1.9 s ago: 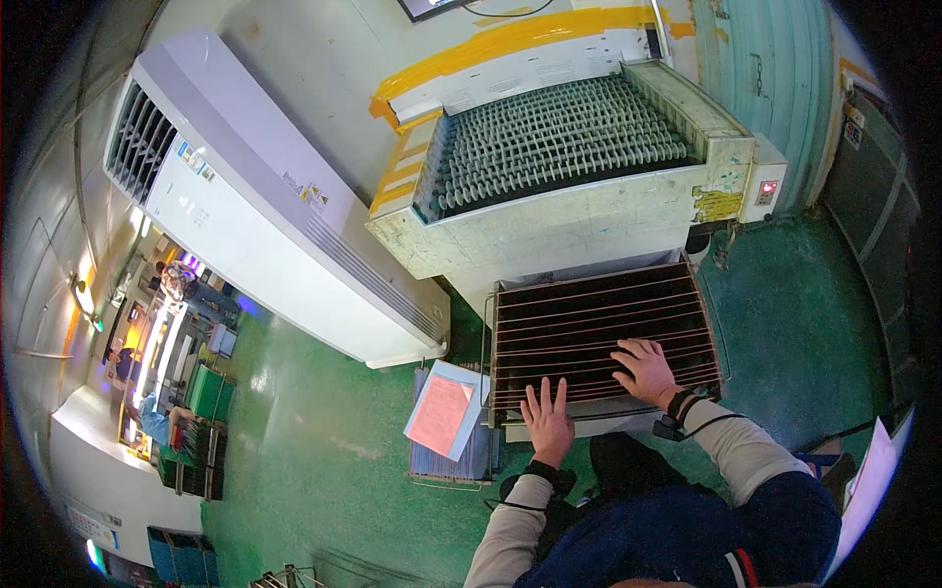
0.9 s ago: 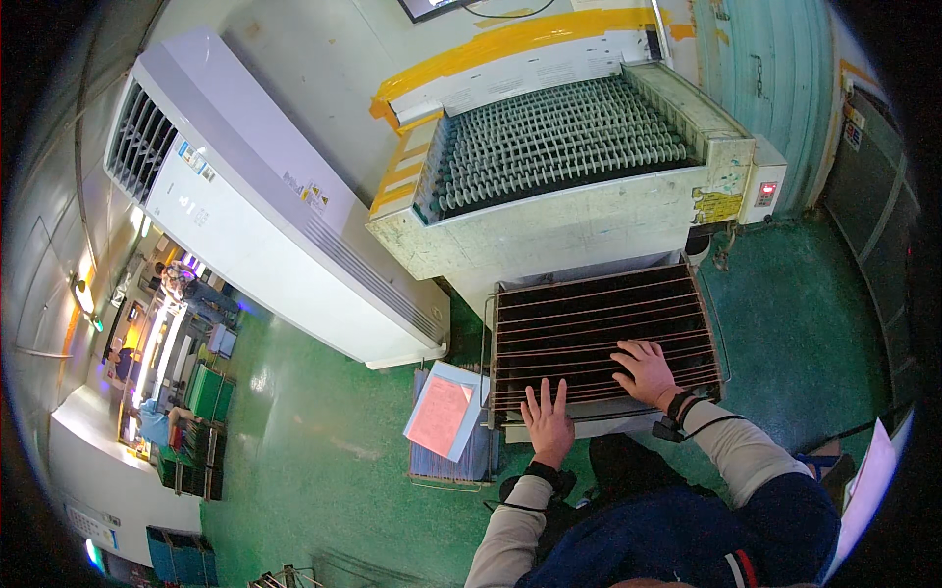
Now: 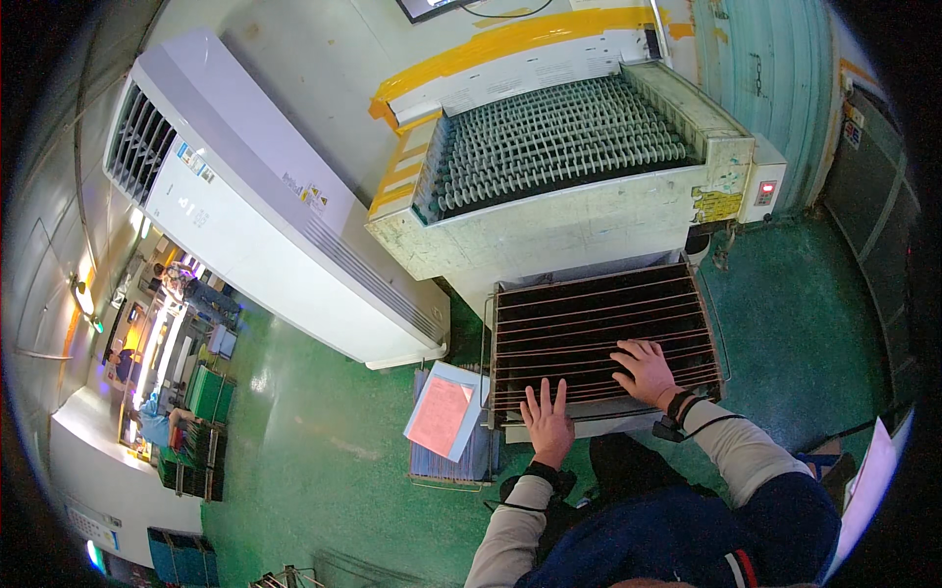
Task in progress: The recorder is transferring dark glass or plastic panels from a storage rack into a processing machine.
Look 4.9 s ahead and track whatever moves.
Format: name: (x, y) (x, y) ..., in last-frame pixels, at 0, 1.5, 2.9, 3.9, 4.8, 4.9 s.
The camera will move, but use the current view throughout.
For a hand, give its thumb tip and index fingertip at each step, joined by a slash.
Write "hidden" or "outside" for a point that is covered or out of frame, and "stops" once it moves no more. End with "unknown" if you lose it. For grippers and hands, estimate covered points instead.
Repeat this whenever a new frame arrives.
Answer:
black panel with copper edges: hidden hidden hidden (579, 412) (543, 288) (546, 276)
left hand: (566, 419)/(562, 379) (561, 431)/(560, 387) (563, 432)/(564, 392) (530, 440)/(517, 416) (561, 404)/(565, 390) (557, 397)/(568, 388)
right hand: (618, 377)/(615, 355) (618, 375)/(614, 351) (621, 400)/(620, 390) (622, 395)/(626, 391) (620, 254)/(611, 255) (613, 244)/(603, 244)

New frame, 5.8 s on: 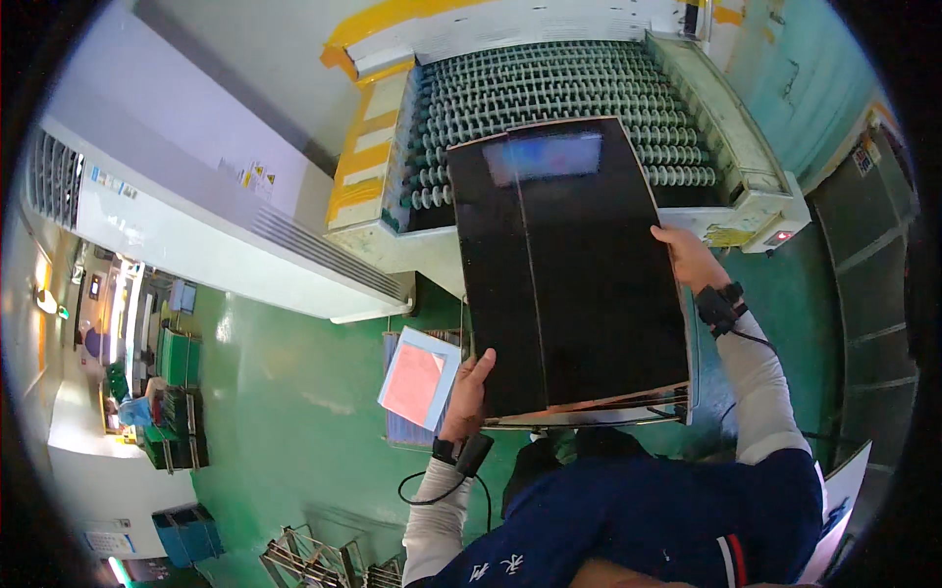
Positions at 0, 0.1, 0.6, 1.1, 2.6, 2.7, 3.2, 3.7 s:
black panel with copper edges: (601, 265) (613, 260) (626, 222) (566, 114) (555, 74) stops
black panel with copper edges: (503, 279) (509, 272) (484, 258) (362, 312) (481, 250) (493, 247) (534, 246) (559, 225)
left hand: (489, 352)/(500, 350) (486, 347)/(497, 345) (449, 347)/(460, 340) (355, 412)/(361, 401) (436, 353)/(447, 348) (446, 349)/(456, 344) (502, 331)/(513, 329) (563, 306)/(569, 306)
right hand: (650, 234)/(640, 238) (667, 237)/(655, 241) (684, 236)/(670, 234) (576, 132)/(574, 133) (543, 130)/(550, 125) (554, 145)/(562, 144) (623, 242)/(624, 224) (674, 264)/(662, 270)

